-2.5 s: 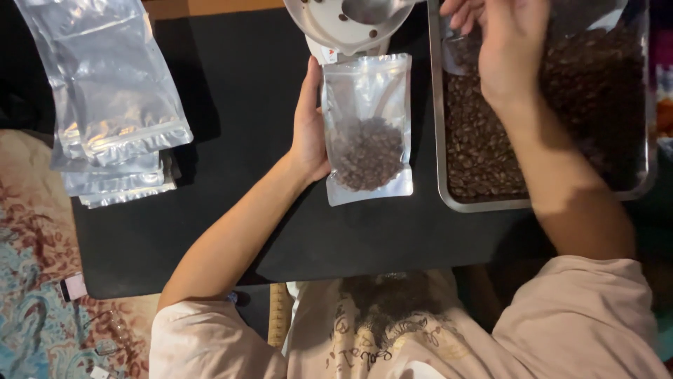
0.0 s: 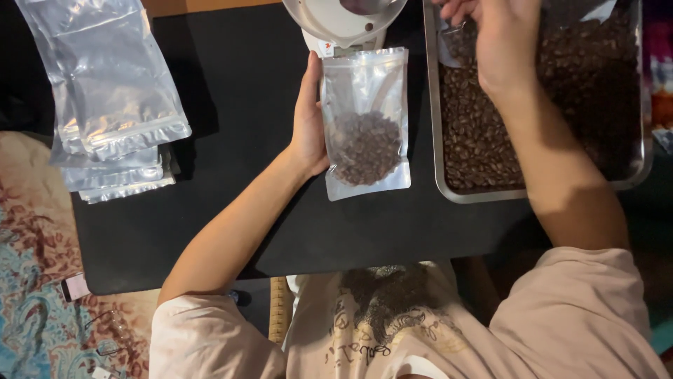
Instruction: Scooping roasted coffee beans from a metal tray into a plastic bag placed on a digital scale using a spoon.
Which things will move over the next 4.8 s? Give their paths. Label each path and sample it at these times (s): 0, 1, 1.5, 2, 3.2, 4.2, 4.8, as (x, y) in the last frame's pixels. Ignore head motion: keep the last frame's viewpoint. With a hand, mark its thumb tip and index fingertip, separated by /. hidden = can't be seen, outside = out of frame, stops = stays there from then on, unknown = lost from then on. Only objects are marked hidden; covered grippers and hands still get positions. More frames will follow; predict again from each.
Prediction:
metal spoon: (368, 4) (390, 19) outside (377, 0) (371, 3) outside (382, 5)

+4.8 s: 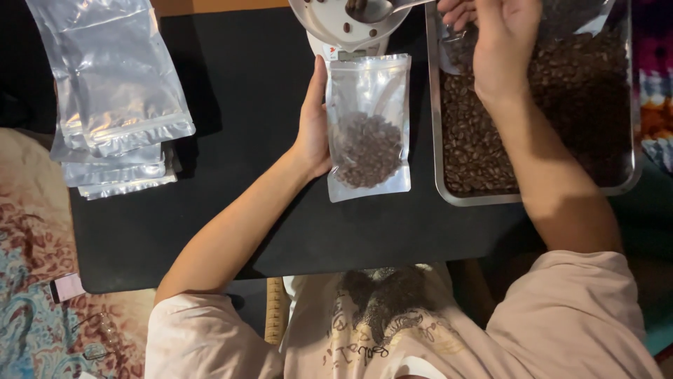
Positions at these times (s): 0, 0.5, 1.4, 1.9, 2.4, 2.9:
metal spoon: (387, 9) (393, 19) (374, 6) (375, 5) (384, 14) (356, 7)
right hand: outside outside outside outside outside (434, 3)/(426, 36)

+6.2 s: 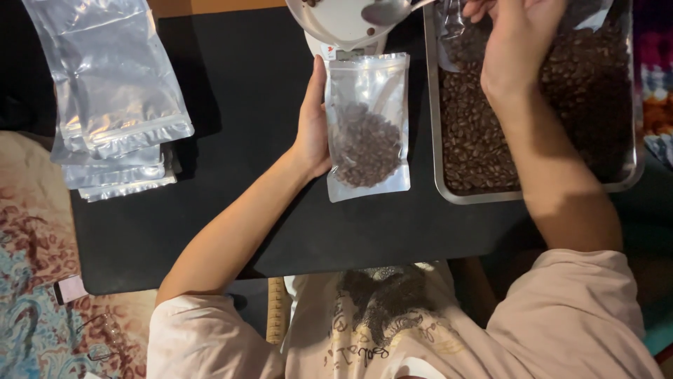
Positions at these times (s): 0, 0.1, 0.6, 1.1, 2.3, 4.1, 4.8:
metal spoon: (400, 9) (395, 6) (384, 8) (387, 20) (395, 13) hidden (392, 14)
right hand: outside outside outside outside outside outside/(471, 13) (472, 3)/(440, 9)

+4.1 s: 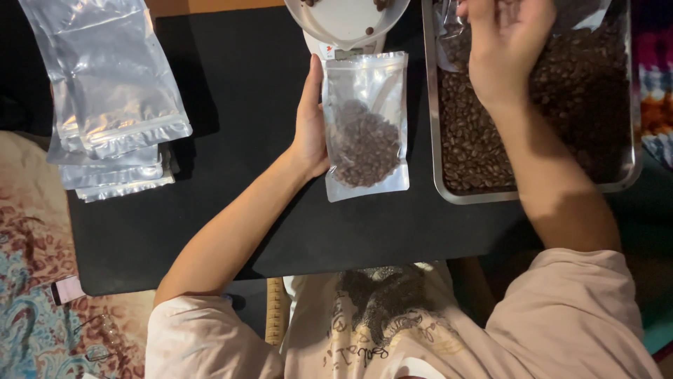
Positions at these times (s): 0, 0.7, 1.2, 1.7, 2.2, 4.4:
right hand: outside/(470, 11) (471, 1)/(438, 7) (423, 22)/(411, 11) (462, 6)/(467, 34) outside/(467, 14) outside

